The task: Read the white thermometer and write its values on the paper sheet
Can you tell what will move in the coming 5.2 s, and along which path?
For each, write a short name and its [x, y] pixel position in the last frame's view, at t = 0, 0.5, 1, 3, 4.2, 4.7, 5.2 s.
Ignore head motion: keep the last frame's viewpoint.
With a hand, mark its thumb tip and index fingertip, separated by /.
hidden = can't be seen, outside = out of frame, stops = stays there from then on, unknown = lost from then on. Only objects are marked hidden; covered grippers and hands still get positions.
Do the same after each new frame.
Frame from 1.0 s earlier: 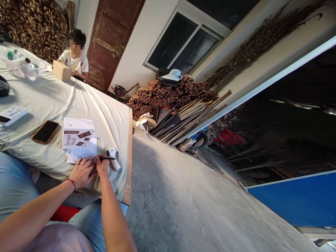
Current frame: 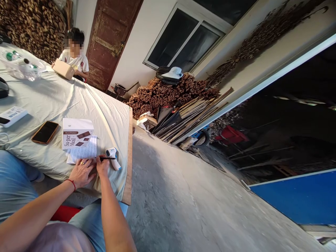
white infrared thermometer: [113, 157] [113, 157] [113, 157] [112, 150] [79, 144] [82, 145] [115, 149]
black pen: [106, 158] [106, 158] [106, 159] [96, 150] stops
white Super Meal box: [77, 134] [77, 134] [77, 134] [76, 130] [76, 126] [77, 125] [76, 128]
left hand: [94, 173]/[96, 165] [94, 173]/[96, 165] [94, 173]/[96, 165] [68, 141]/[65, 133] [70, 140]/[67, 134] [71, 140]/[64, 125] [69, 140]/[60, 127]
right hand: [98, 157]/[97, 158] [99, 157]/[97, 158] [99, 157]/[97, 158] [109, 155]/[111, 153] [78, 145]/[74, 149] [82, 146]/[75, 150] [111, 153]/[113, 150]

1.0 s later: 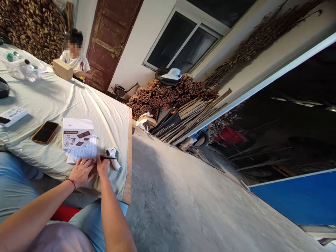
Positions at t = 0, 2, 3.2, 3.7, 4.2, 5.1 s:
white infrared thermometer: [113, 157] [112, 151] [79, 144] [81, 145] [115, 149] [114, 152]
black pen: [106, 157] [96, 149] [96, 149] [96, 149] [96, 149] [108, 151]
white Super Meal box: [77, 134] [76, 130] [77, 126] [77, 125] [76, 128] [75, 128]
left hand: [94, 172]/[96, 165] [68, 141]/[65, 133] [70, 139]/[67, 134] [71, 140]/[65, 125] [69, 140]/[61, 127] [92, 168]/[95, 159]
right hand: [99, 156]/[97, 158] [109, 155]/[111, 153] [78, 144]/[74, 149] [83, 145]/[75, 150] [111, 153]/[113, 150] [97, 152]/[96, 151]

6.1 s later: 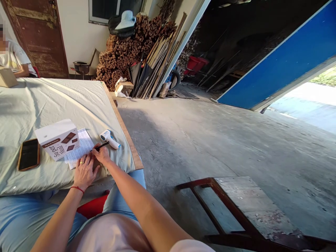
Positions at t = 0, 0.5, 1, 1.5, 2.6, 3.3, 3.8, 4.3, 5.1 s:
white infrared thermometer: [110, 139] [110, 139] [110, 139] [110, 139] [110, 139] [110, 139] [110, 139] [110, 139] [101, 141]
black pen: [100, 146] [101, 146] [101, 146] [102, 146] [100, 146] [100, 146] [96, 149] [85, 156] [90, 156]
left hand: [98, 165]/[95, 155] [98, 166]/[95, 156] [97, 166]/[95, 156] [97, 166]/[95, 156] [97, 166]/[96, 156] [97, 166]/[96, 156] [71, 169]/[70, 167] [58, 156]/[47, 149] [54, 153]/[55, 152]
right hand: [93, 150]/[92, 150] [94, 150]/[93, 150] [95, 150]/[93, 150] [96, 149]/[94, 150] [95, 149]/[94, 150] [95, 149]/[95, 150] [100, 147]/[97, 147] [90, 155]/[89, 154] [98, 147]/[99, 144]

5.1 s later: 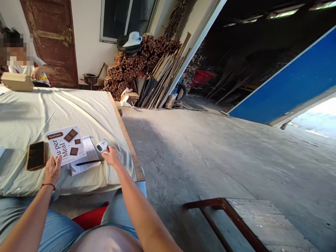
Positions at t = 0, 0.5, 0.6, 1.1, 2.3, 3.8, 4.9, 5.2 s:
white infrared thermometer: [104, 148] [78, 160] [78, 161] [79, 161] [114, 151] stops
black pen: [88, 162] [88, 162] [88, 162] [88, 162] [88, 162] [106, 155] stops
left hand: [59, 156]/[60, 156] [59, 156]/[61, 156] [60, 156]/[61, 156] [60, 156]/[61, 156] [65, 159]/[54, 154] [103, 172]/[101, 165] stops
right hand: [101, 154]/[102, 151] [74, 163]/[76, 161] [74, 163]/[79, 154] [75, 162]/[79, 154] [100, 159]/[98, 158] stops

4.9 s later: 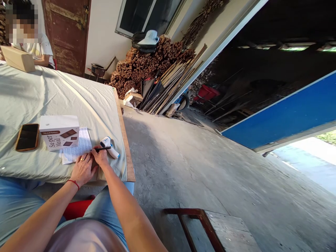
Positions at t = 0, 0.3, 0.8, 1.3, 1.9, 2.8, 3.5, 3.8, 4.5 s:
white infrared thermometer: [109, 147] [109, 147] [109, 147] [109, 147] [109, 147] [109, 147] [92, 146] [74, 145] [72, 145]
black pen: [102, 148] [102, 148] [102, 148] [102, 149] [103, 149] [77, 154] [69, 155] stops
left hand: [95, 165]/[95, 158] [95, 165]/[95, 158] [95, 165]/[95, 158] [95, 165]/[96, 158] [95, 165]/[95, 157] [51, 150]/[41, 142] [55, 147]/[44, 136] [49, 143]/[48, 138] [53, 144]/[50, 139]
right hand: [93, 150]/[92, 150] [93, 150]/[92, 150] [94, 150]/[92, 150] [94, 149]/[93, 150] [95, 149]/[94, 150] [90, 154]/[87, 154] [88, 148]/[87, 149] [72, 146]/[71, 152] [70, 146]/[70, 151]

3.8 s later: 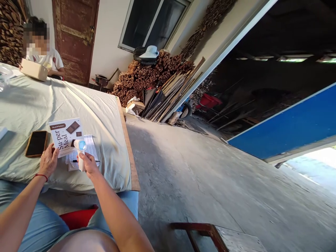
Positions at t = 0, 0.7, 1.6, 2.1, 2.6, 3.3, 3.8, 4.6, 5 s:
white infrared thermometer: [81, 151] [79, 152] [108, 150] [111, 155] stops
black pen: [77, 161] [77, 161] [77, 161] [84, 165] [104, 158] [102, 161] stops
white Super Meal box: [67, 137] [66, 136] [70, 140] stops
left hand: [57, 149]/[55, 144] [60, 150]/[56, 145] [62, 154]/[56, 143] [61, 156]/[50, 146] [96, 173]/[96, 167] stops
right hand: [78, 153]/[77, 158] [76, 153]/[76, 158] [106, 157]/[109, 152] [93, 163]/[92, 163] [98, 155]/[97, 156] [96, 159]/[94, 159] stops

